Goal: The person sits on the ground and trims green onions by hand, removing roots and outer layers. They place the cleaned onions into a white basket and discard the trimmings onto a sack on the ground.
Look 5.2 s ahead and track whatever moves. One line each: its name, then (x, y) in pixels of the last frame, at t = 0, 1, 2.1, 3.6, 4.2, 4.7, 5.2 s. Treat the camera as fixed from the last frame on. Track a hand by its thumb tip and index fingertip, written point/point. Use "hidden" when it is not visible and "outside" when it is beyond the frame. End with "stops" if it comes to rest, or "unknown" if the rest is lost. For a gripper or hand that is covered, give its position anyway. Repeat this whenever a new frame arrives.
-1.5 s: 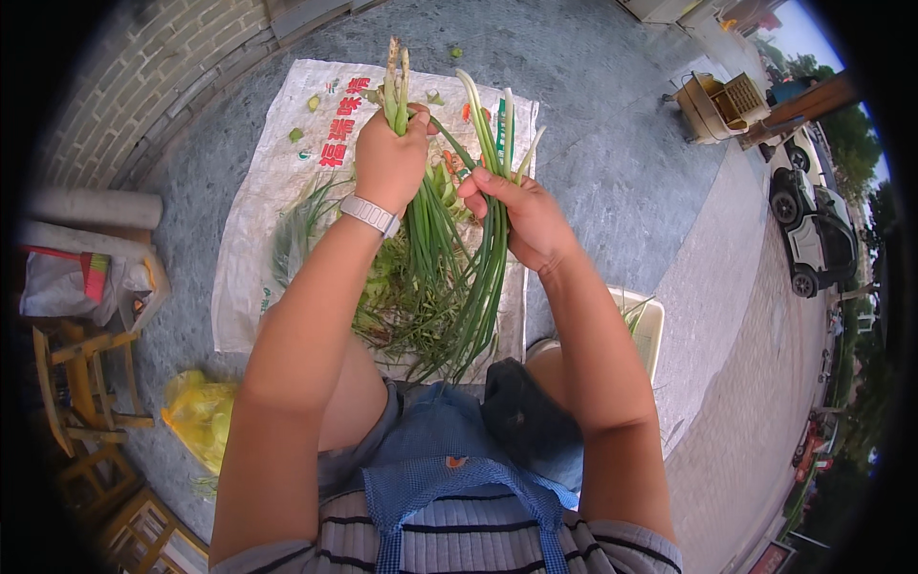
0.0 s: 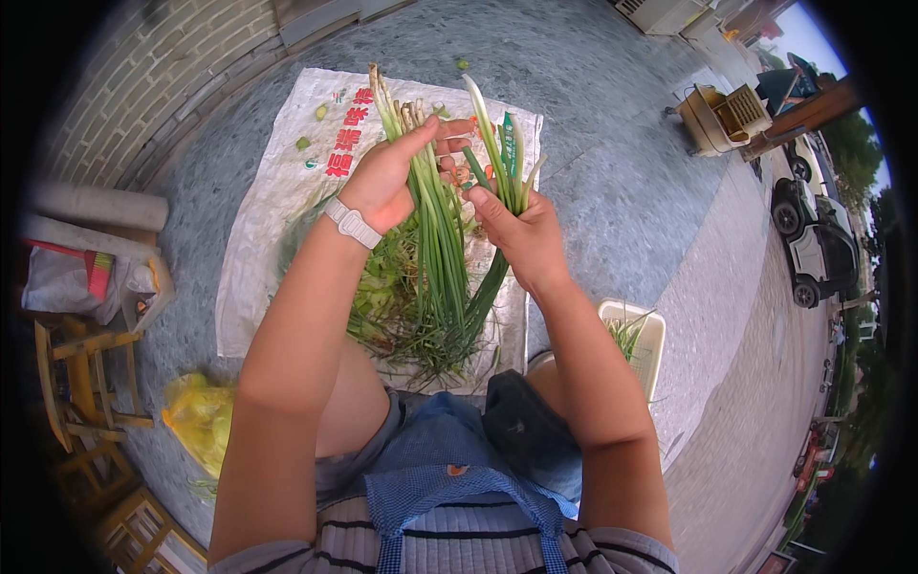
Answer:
bunch of untrimmed green onions: (427, 201) (401, 180) (420, 193) (440, 214) (371, 173) (437, 211) (428, 204)
bunch of peeled green onions: (505, 230) (523, 225) (501, 236) (514, 230) (532, 231) (524, 223) (525, 233)
left hand: (435, 119)/(467, 130) (434, 122)/(423, 127) (439, 132)/(448, 135) (476, 165)/(478, 164) (390, 108)/(385, 111) (482, 164)/(482, 158) (474, 159)/(471, 169)
right hand: (478, 193)/(470, 195) (499, 187)/(495, 193) (479, 191)/(467, 205) (492, 189)/(486, 186) (501, 203)/(503, 204) (500, 180)/(494, 198) (508, 188)/(504, 210)

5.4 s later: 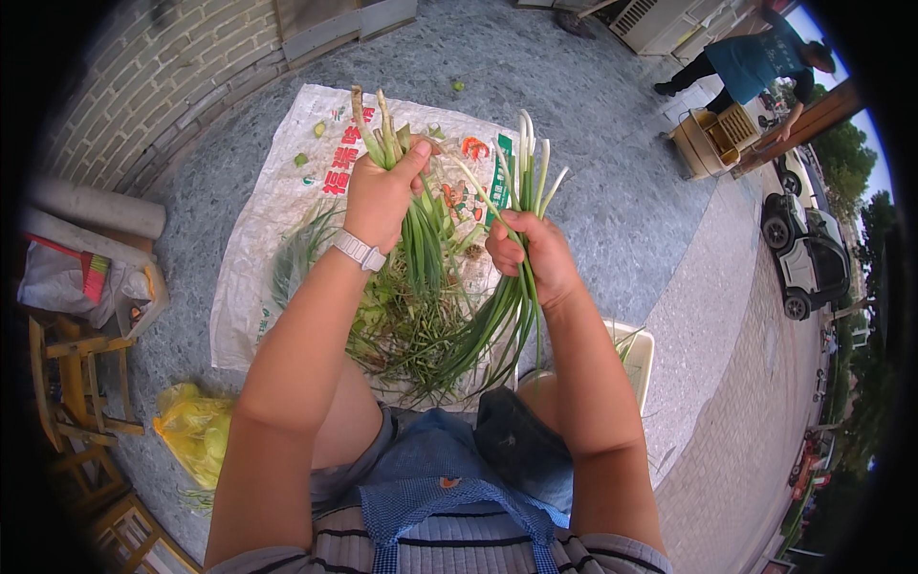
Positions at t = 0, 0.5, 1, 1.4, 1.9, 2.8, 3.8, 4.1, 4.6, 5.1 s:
bunch of untrimmed green onions: (407, 198) (420, 225) (396, 205) (412, 222) (420, 220) (407, 210) (411, 216) (378, 198) (435, 228) (424, 214)
bunch of peeled green onions: (522, 255) (514, 238) (523, 241) (519, 237) (521, 243) (485, 244) (514, 251) (522, 255) (512, 234) (514, 248)
left hand: (429, 144)/(432, 150) (456, 172)/(456, 173) (397, 125)/(403, 134) (441, 159)/(438, 171) (453, 164)/(449, 170) (411, 151)/(421, 146) (459, 185)/(459, 169) (380, 124)/(382, 134) (456, 168)/(456, 176) (444, 156)/(447, 164)
right hand: (506, 213)/(501, 233) (484, 223)/(481, 224) (498, 216)/(494, 230) (494, 221)/(490, 232) (499, 212)/(494, 230) (459, 224)/(455, 229) (493, 213)/(485, 214) (497, 216)/(490, 220) (481, 219)/(488, 214) (492, 220)/(490, 218)

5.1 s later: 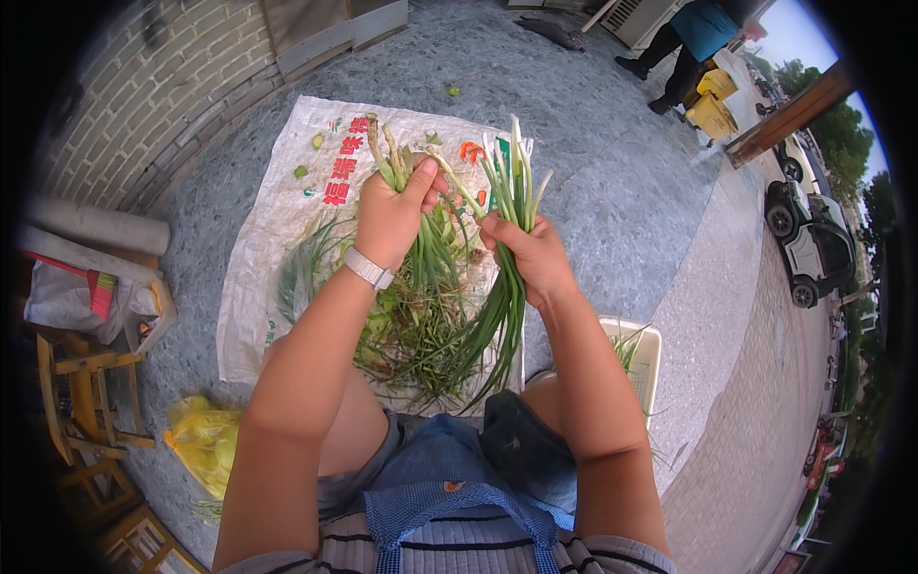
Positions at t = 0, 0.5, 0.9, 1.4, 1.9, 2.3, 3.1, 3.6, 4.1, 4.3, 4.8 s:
bunch of untrimmed green onions: (419, 222) (425, 236) (397, 210) (411, 228) (403, 199) (379, 232) (435, 235) (402, 240) (354, 219) (359, 207) (419, 245)
bunch of peeled green onions: (512, 251) (514, 254) (517, 261) (497, 249) (512, 258) (683, 286) (621, 346) stops
bunch of peeled green onions: hidden hidden hidden hidden hidden hidden hidden (481, 239) (495, 220) (503, 219) (497, 229)
left hand: (435, 164)/(439, 172) (450, 177)/(458, 186) (388, 145)/(399, 148) (423, 173)/(433, 165) (433, 171)/(428, 171) (366, 143)/(374, 142) (430, 158)/(453, 170) (447, 184)/(448, 185) (344, 132)/(343, 138) (373, 140)/(367, 129) (433, 167)/(454, 176)
right hand: (486, 225)/(485, 222) (488, 224)/(486, 223) (493, 226)/(493, 235) (469, 225)/(459, 223) (486, 226)/(475, 232) (708, 222)/(700, 232) (472, 271)/(474, 260) (471, 224)/(464, 226) (493, 213)/(484, 223) (498, 211)/(494, 219) (498, 199)/(475, 207)

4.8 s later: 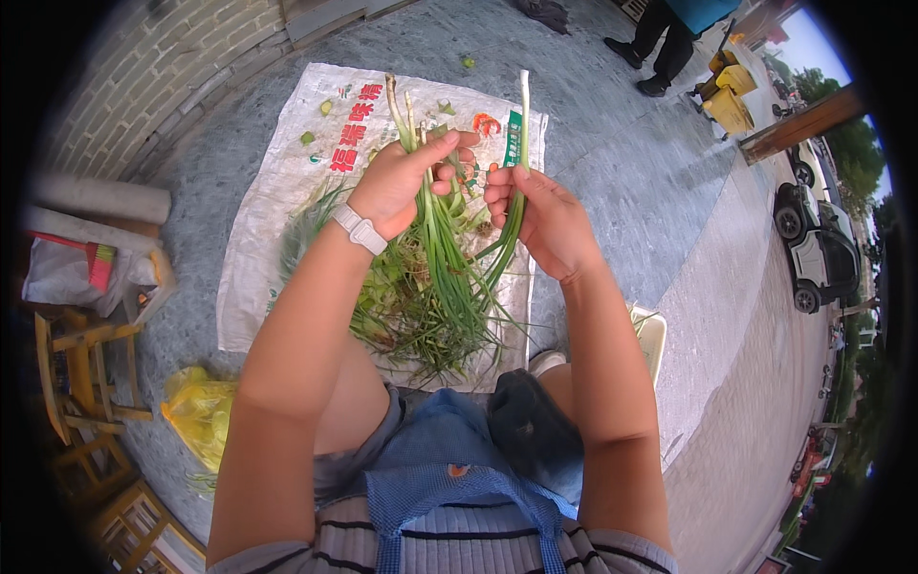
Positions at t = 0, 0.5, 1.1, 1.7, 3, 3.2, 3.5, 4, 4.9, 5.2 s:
bunch of untrimmed green onions: (433, 212) (442, 204) (428, 200) (372, 182) (382, 183) (417, 188) (412, 184) (372, 172) (393, 175) (410, 190)
bunch of peeled green onions: (516, 201) (522, 205) (524, 201) (532, 210) (512, 212) (521, 212) (517, 222) (535, 216) (531, 229) (512, 222)
left hand: (453, 132)/(473, 143) (439, 120)/(474, 141) (465, 149)/(473, 156) (373, 98)/(372, 106) (379, 101)/(385, 96) (465, 144)/(472, 146) (476, 175)/(465, 179) (387, 109)/(390, 118) (397, 109)/(406, 114) (426, 126)/(436, 132)
right hand: (519, 169)/(494, 177) (480, 200)/(478, 198) (493, 193)/(493, 195) (496, 199)/(503, 206) (473, 198)/(471, 197) (490, 187)/(478, 188) (490, 200)/(479, 205) (502, 200)/(503, 199) (510, 185)/(497, 199) (504, 175)/(485, 197)

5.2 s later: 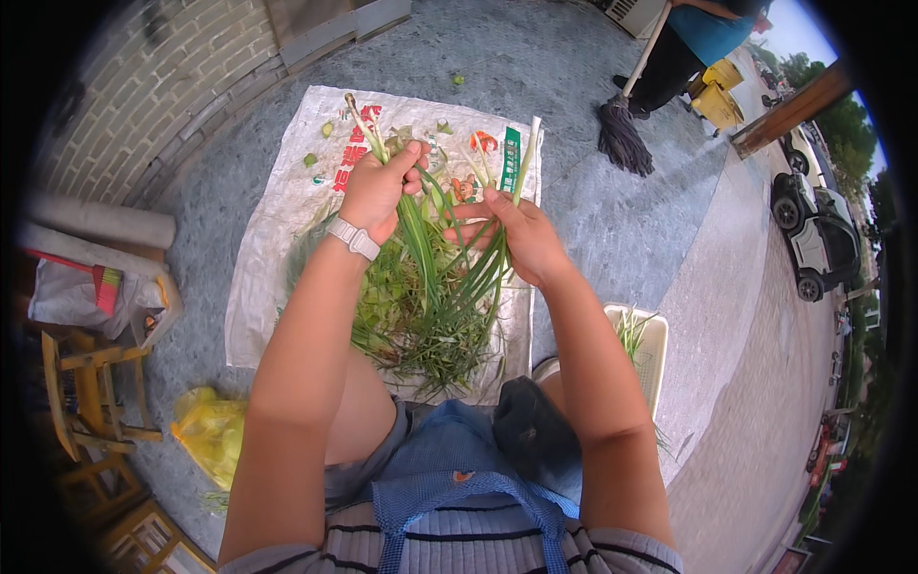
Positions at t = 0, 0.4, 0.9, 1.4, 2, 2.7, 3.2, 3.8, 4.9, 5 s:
bunch of untrimmed green onions: (406, 208) (397, 207) (406, 207) (437, 210) (462, 181) hidden hidden hidden hidden hidden
bunch of peeled green onions: (505, 232) (525, 226) (517, 228) (496, 234) (502, 224) (522, 233) (503, 246) (508, 233) (689, 202) (750, 258)
left hand: (418, 146)/(428, 151) (442, 183)/(443, 177) (396, 128)/(415, 138) (421, 134)/(462, 148) (462, 172)/(460, 187) (323, 111)/(329, 118) (448, 155)/(445, 162) (405, 130)/(425, 136) (388, 184)/(373, 191) (371, 235)/(363, 229)
right hand: (494, 188)/(478, 211) (502, 187)/(494, 200) (481, 195)/(483, 199) (460, 204)/(461, 206) (471, 196)/(474, 190) (489, 215)/(488, 216) (482, 212)/(468, 224) (500, 184)/(483, 200) (664, 171)/(670, 172) (745, 213)/(740, 213)

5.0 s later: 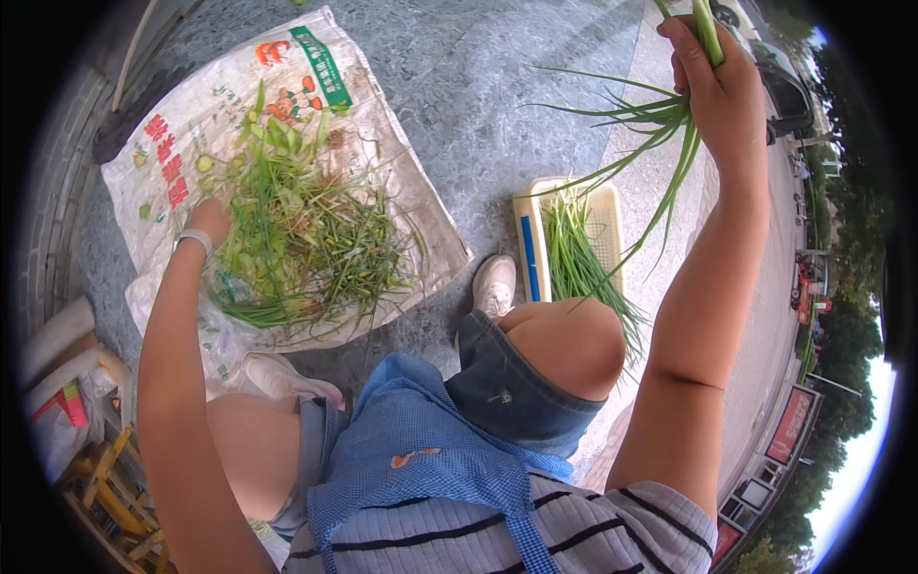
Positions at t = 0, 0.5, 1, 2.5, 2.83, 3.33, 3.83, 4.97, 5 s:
bunch of peeled green onions: (699, 93) (651, 248) stops
single green onion: hidden hidden hidden (476, 198) (398, 181) (374, 172) (354, 212) hidden hidden
white plastic basket: (571, 251) (571, 251) (570, 257) (639, 237) stops
left hand: (229, 215)/(221, 212) (268, 232)/(260, 228) (240, 194)/(230, 193) (470, 222)/(471, 212) (322, 211)/(323, 208) (246, 237)/(254, 228) (297, 252)/(298, 228) (245, 236)/(236, 230) (249, 238)/(242, 238)
right hand: (673, 29)/(665, 33) (599, 262)/(609, 244) (547, 351)/(544, 354) (477, 188)/(465, 194) (420, 187)/(412, 197) (357, 189)/(360, 193) (325, 236)/(332, 241) (623, 185)/(630, 163) (602, 188)/(603, 166)

